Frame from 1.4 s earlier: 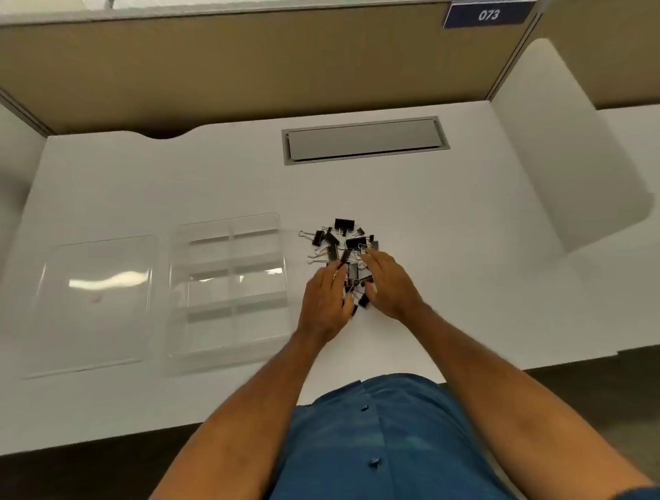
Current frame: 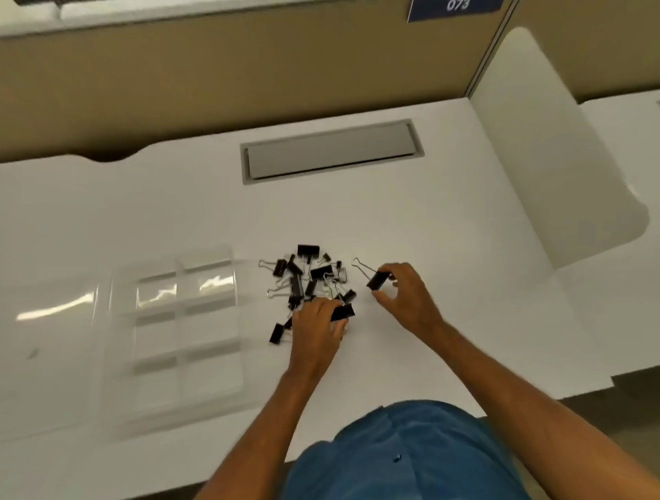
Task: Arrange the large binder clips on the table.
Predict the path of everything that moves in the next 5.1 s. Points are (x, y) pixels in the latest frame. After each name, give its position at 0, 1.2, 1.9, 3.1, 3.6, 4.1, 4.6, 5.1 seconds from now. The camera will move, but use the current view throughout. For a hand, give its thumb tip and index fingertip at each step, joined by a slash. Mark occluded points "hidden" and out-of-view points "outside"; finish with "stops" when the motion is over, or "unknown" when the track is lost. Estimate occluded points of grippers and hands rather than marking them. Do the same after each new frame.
large black binder clip: (342, 311) (378, 240) stops
large black binder clip: (377, 279) (402, 235) stops
large black binder clip: (296, 287) (296, 287) (296, 287) (298, 281) (298, 286) (296, 287) (285, 278) (301, 293)
large black binder clip: (322, 272) (322, 272) (322, 272) (321, 273) (335, 278) (341, 265) (343, 269) (331, 244)
left hand: (343, 319)/(340, 306) (379, 246)/(376, 236) (379, 248)/(376, 234) (304, 284)/(292, 276) (299, 294)/(292, 282) (298, 294)/(292, 278) (293, 267)/(295, 269) (306, 292)/(299, 289)
right hand: (376, 294)/(380, 271) (395, 244)/(408, 236) (397, 245)/(401, 233) (342, 275)/(315, 265) (355, 278)/(325, 269) (358, 269)/(323, 257) (351, 280)/(325, 263) (338, 263)/(323, 245)

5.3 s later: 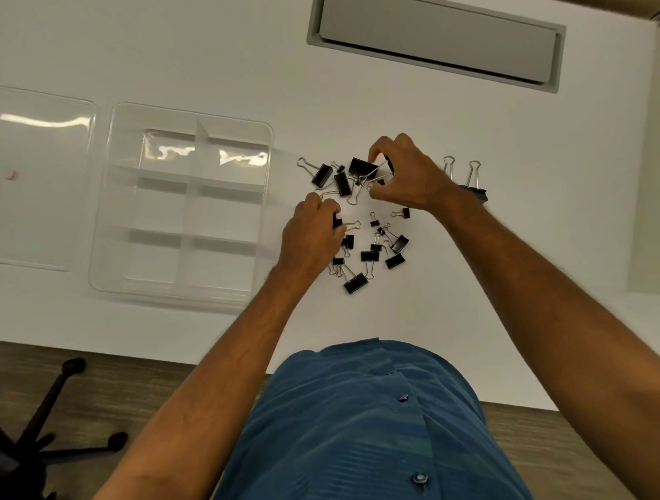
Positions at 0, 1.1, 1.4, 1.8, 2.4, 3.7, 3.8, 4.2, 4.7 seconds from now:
large black binder clip: (335, 221) (368, 213) (469, 213) (514, 192) (504, 201) stops
large black binder clip: (363, 169) (458, 193) (535, 221) (530, 211) (532, 210) (524, 211) (522, 211) (526, 208) (528, 202)
large black binder clip: (391, 165) (480, 201) (559, 232) (549, 220) (566, 222) (540, 212) (540, 212) (543, 211) (546, 209)
left hand: (342, 223)/(334, 208) (372, 219)/(374, 201) (477, 219)/(481, 199) (512, 198)/(520, 185) (501, 204)/(507, 194) (488, 205)/(486, 186) stops
right hand: (377, 193)/(370, 160) (453, 217)/(459, 185) (532, 226)/(545, 223) (524, 214)/(548, 215) (565, 230)/(586, 203) (537, 221)/(544, 199) (536, 219)/(543, 199) (533, 217)/(542, 194) (537, 211)/(543, 194)

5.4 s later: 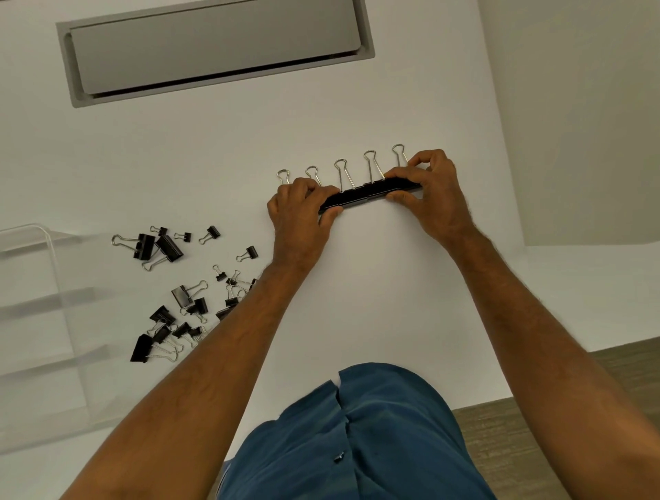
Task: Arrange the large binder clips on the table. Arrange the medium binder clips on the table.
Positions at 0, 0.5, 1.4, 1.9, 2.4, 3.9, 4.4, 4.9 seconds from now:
medium black binder clip: (144, 246) (144, 246) (144, 246) (146, 242) (210, 276) (317, 264) stops
medium black binder clip: (169, 247) (169, 247) (169, 247) (182, 257) (292, 279) (342, 261) stops
left hand: (337, 208)/(334, 190) (312, 229)/(306, 208) (140, 293)/(105, 266) (147, 258)/(138, 236) (208, 292)/(211, 266) (314, 274)/(314, 259) (307, 288)/(303, 263) (183, 355)/(187, 340)
right hand: (391, 196)/(390, 174) (381, 215)/(398, 185) (176, 285)/(143, 240) (198, 270)/(168, 249) (290, 297)/(293, 268) (340, 267)/(340, 252) (345, 277)/(352, 240) (289, 329)/(282, 297)

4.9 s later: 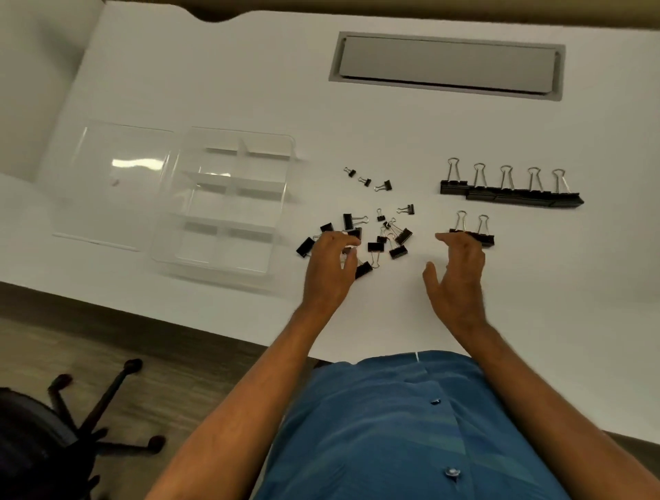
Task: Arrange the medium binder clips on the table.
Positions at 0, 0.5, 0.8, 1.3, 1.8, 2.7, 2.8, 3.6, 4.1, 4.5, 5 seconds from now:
medium black binder clip: (305, 246) (307, 258) (308, 265) (320, 279) (372, 273) (539, 238) (537, 243) (523, 248) (522, 248) (511, 245) (506, 243)
medium black binder clip: (363, 270) (357, 272) (354, 286) (373, 290) (422, 278) (557, 253) (558, 255) (549, 257) (538, 254) (531, 249) (526, 247)
left hand: (351, 251)/(357, 242) (301, 269)/(310, 238) (301, 278)/(310, 259) (329, 283)/(320, 273) (386, 269)/(384, 253) (548, 246)/(552, 228) (546, 247)/(548, 232) (527, 259)/(527, 234) (521, 255)/(521, 231) (469, 247)/(469, 226) (471, 245)/(473, 231)
right hand: (432, 267)/(440, 237) (356, 298)/(347, 275) (365, 297)/(347, 281) (373, 297)/(366, 283) (423, 286)/(417, 271) (556, 260)/(559, 243) (555, 261)/(558, 245) (548, 264)/(549, 247) (530, 258)/(535, 244) (524, 256)/(526, 242) (521, 252)/(521, 239)

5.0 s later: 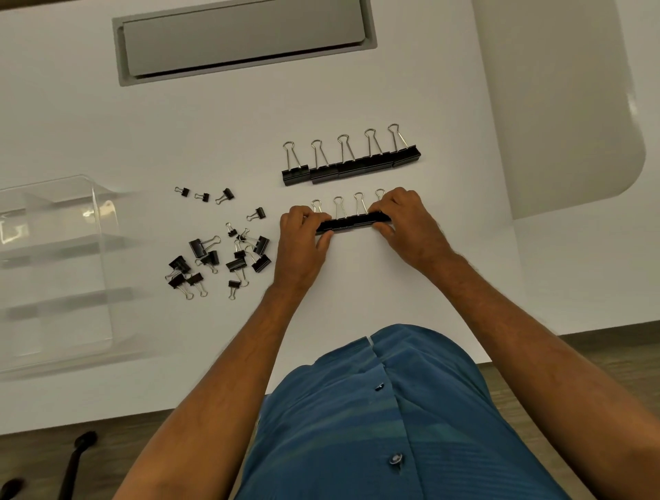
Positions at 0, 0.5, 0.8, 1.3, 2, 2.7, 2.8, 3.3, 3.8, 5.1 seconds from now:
small black binder clip: (198, 247) (198, 247) (198, 247) (198, 249) (191, 252) (316, 272) (326, 267) (334, 260) stops
small black binder clip: (261, 263) (261, 263) (261, 263) (261, 263) (267, 275) (355, 278) (362, 273) (355, 257) (354, 259) (350, 263)
small black binder clip: (261, 245) (261, 245) (261, 245) (261, 245) (261, 245) (261, 245) (261, 245) (261, 245) (261, 245) (273, 258)
left hand: (328, 233)/(326, 218) (326, 239)/(320, 217) (279, 258)/(277, 242) (187, 264)/(194, 242) (190, 262)/(183, 243) (323, 279)/(314, 265) (332, 276)/(321, 262) (337, 266)/(326, 257) (340, 268)/(330, 263) (223, 279)/(234, 260)
right hand: (376, 225)/(374, 211) (377, 235)/(379, 204) (353, 251)/(349, 229) (270, 280)/(256, 252) (270, 282)/(260, 271) (354, 287)/(349, 273) (358, 282)/(355, 267) (352, 265)/(345, 251) (352, 267)/(348, 252) (281, 275)/(266, 257)

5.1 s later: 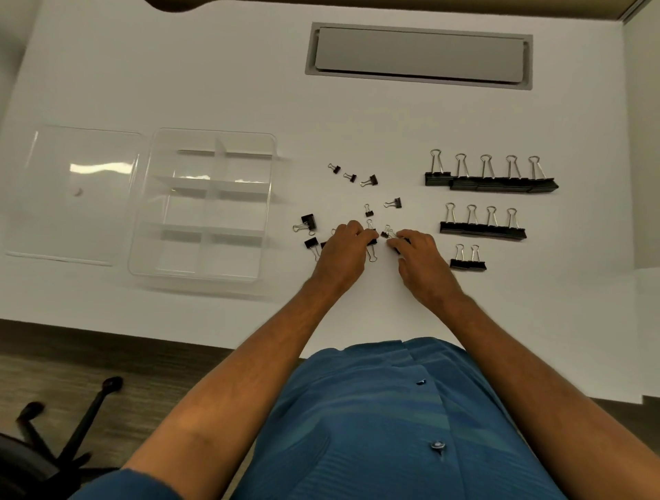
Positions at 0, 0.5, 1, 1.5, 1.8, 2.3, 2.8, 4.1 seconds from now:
small black binder clip: (399, 245) (399, 256) (402, 259) (501, 274) (528, 278) (527, 275) (527, 275) (518, 270)
small black binder clip: (371, 241) (366, 242) (362, 242) (450, 256) (516, 267) (509, 274) (508, 272) (499, 269)
left hand: (355, 251)/(369, 237) (351, 253)/(364, 235) (355, 247)/(362, 241) (467, 259)/(465, 258) (521, 254)/(516, 264) (517, 258)/(503, 253) (475, 273)/(475, 250) (475, 274)/(470, 257)
right hand: (405, 261)/(395, 242) (408, 263)/(397, 250) (413, 266)/(399, 254) (501, 284)/(496, 266) (527, 287)/(522, 269) (527, 283)/(520, 265) (511, 284)/(516, 265) (500, 276)/(504, 261)

